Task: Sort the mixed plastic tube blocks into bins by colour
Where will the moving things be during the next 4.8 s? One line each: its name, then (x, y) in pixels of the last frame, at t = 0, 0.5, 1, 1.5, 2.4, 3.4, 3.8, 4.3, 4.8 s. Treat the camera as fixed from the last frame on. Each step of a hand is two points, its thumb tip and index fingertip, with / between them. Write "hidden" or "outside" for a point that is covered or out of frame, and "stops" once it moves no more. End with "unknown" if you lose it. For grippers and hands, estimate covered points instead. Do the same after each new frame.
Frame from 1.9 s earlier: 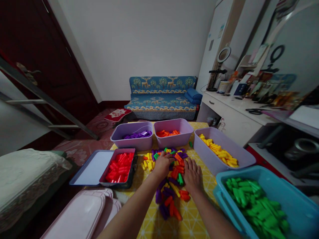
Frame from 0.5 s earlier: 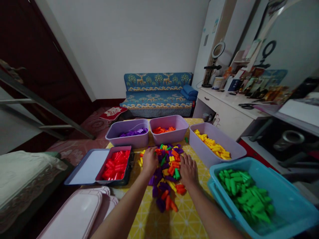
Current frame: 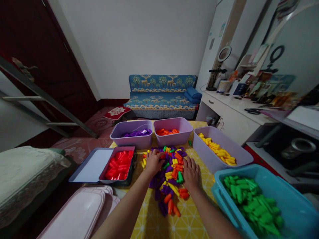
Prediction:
orange tube block: (162, 156) (163, 156) (160, 157) (161, 165) hidden hidden hidden hidden hidden
yellow tube block: hidden hidden hidden hidden hidden (152, 163) (154, 164) (159, 167) (150, 167)
left hand: (163, 161)/(165, 154) (161, 158)/(163, 155) (160, 158)/(160, 157) (160, 164)/(159, 162) (160, 136)/(160, 132) (154, 166)/(154, 159) (155, 159)/(155, 159) (160, 166)/(165, 160) (150, 171)/(151, 161)

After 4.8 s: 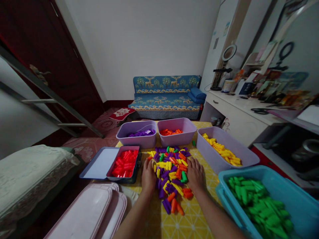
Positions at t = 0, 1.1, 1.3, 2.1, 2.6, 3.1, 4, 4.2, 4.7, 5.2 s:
purple tube block: hidden hidden hidden (178, 170) (176, 166) (154, 141) hidden hidden hidden hidden
yellow tube block: hidden hidden hidden hidden hidden hidden hidden (173, 166) (176, 163) (179, 162)
right hand: (189, 172)/(188, 160) (181, 149)/(183, 145) (179, 150)/(179, 150) (173, 154)/(171, 153) (179, 167)/(179, 168) (156, 142)/(156, 138) (166, 160)/(166, 155) (173, 160)/(170, 158) (175, 165)/(176, 163) (175, 160)/(176, 162)

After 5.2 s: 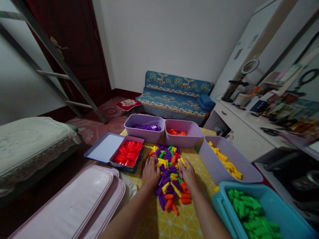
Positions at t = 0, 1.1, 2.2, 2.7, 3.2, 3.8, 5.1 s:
yellow tube block: (181, 163) (216, 152) hidden hidden hidden hidden hidden
right hand: (179, 160)/(178, 162) (210, 151)/(215, 153) (176, 149)/(176, 147) (169, 151)/(168, 151) (163, 152)/(164, 157) (156, 152)/(154, 148) (190, 169)/(188, 161)

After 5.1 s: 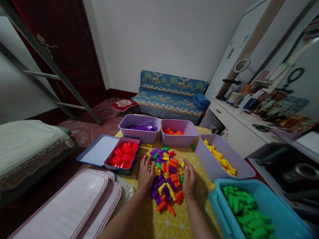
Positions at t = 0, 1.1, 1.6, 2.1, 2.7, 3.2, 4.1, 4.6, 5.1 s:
orange tube block: hidden hidden hidden (159, 156) (160, 164) (163, 173) stops
purple tube block: hidden hidden hidden hidden hidden (159, 150) (149, 129) hidden hidden
left hand: (153, 163)/(152, 156) (156, 163)/(159, 160) (164, 170)/(171, 165) (158, 152)/(154, 158) (160, 156)/(157, 162) (159, 158)/(161, 152) (150, 132)/(147, 126) (158, 147)/(159, 142) (164, 161)/(170, 158)

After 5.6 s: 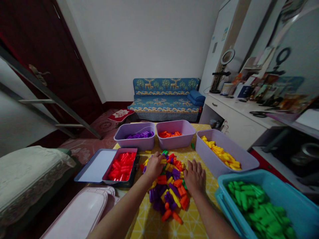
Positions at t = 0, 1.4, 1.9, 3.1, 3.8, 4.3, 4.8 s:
left hand: (163, 164)/(165, 160) (154, 153)/(154, 151) (153, 154)/(151, 157) (156, 161)/(157, 157) (161, 153)/(163, 158) unknown

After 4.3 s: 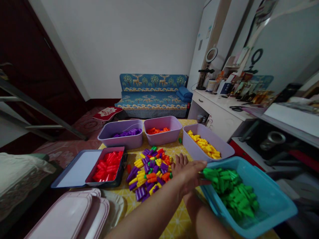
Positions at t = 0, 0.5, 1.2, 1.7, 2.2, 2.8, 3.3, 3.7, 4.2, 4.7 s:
green tube block: (180, 141) (180, 141) (180, 141) (180, 141) (180, 141) (180, 141) (180, 141) (176, 145) (170, 150) (168, 151)

